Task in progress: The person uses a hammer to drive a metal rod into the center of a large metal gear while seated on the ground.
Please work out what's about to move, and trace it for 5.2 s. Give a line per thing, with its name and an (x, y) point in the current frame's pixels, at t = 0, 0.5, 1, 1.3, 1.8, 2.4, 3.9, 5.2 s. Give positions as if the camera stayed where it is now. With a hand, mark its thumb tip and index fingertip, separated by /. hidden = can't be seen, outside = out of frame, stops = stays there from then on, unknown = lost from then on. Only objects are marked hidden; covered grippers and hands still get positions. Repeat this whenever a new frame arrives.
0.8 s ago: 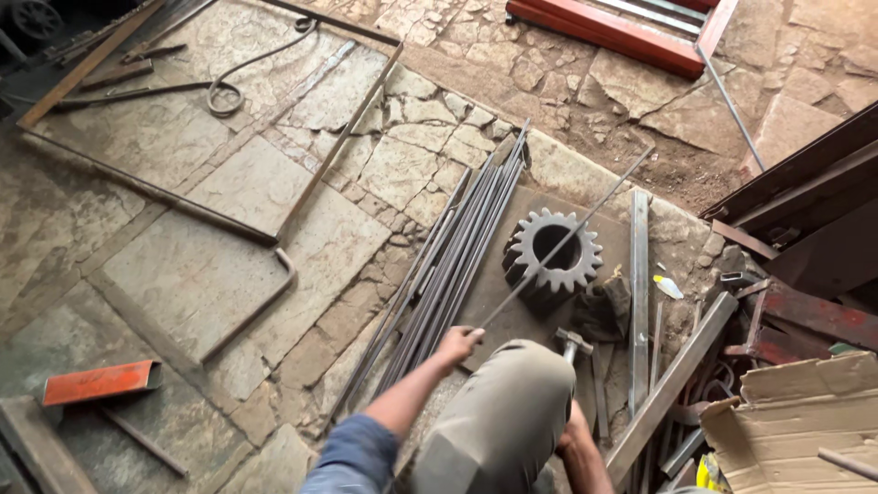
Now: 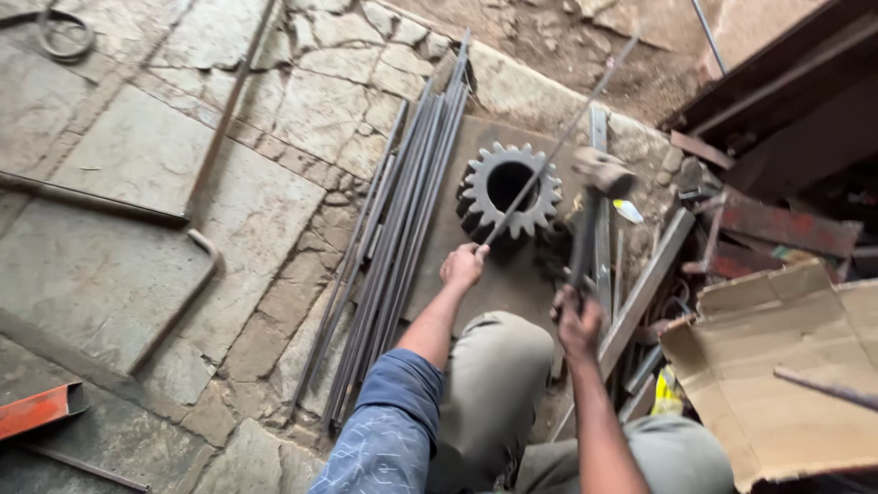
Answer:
long thin metal rod: (551, 151) (550, 161) (517, 195) (510, 232) (587, 251) (632, 236) (501, 244) (640, 223)
hammer with metal handle: (589, 226) (579, 194) (551, 251) (550, 255) (553, 261) (542, 244) (621, 177) (557, 239)
left hand: (485, 245)/(477, 247) (472, 269)/(467, 280) (429, 307)/(426, 313) (433, 334)/(433, 351) (571, 313)/(582, 329) (626, 272)/(657, 293) (423, 349)/(415, 351) (647, 285)/(676, 289)
right hand: (566, 289)/(564, 280) (571, 255)/(570, 249) (560, 301)/(566, 301) (554, 302)/(554, 310) (556, 305)/(553, 310) (539, 306)/(558, 281) (609, 251)/(586, 266) (560, 311)/(574, 298)

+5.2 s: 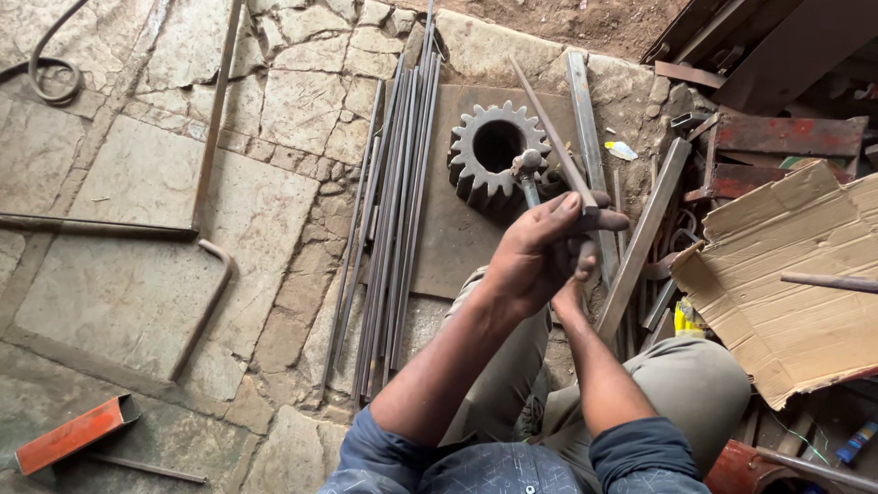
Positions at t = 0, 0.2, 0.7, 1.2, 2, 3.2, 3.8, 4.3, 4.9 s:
long thin metal rod: (556, 141) (557, 136) (549, 124) (509, 150) (431, 222) (536, 126) (544, 120) (473, 174) (481, 115)
hammer with metal handle: (531, 189) (531, 189) (528, 191) (536, 203) (523, 118) (500, 193) (502, 195) (512, 202) (502, 178)
left hand: (571, 199)/(603, 198) (569, 181)/(592, 200) (566, 164)/(591, 203) (501, 183)/(520, 209) (368, 360)/(363, 362) (552, 185)/(584, 185) (560, 160)/(593, 184) (466, 226)/(467, 248) (454, 228)/(459, 243)
right hand: (544, 258)/(558, 243) (546, 252)/(546, 237) (551, 252)/(543, 246) (544, 258)/(543, 280) (538, 180)/(529, 194) (559, 253)/(570, 243) (583, 253)/(582, 258) (514, 256)/(518, 281) (523, 226)/(527, 250)

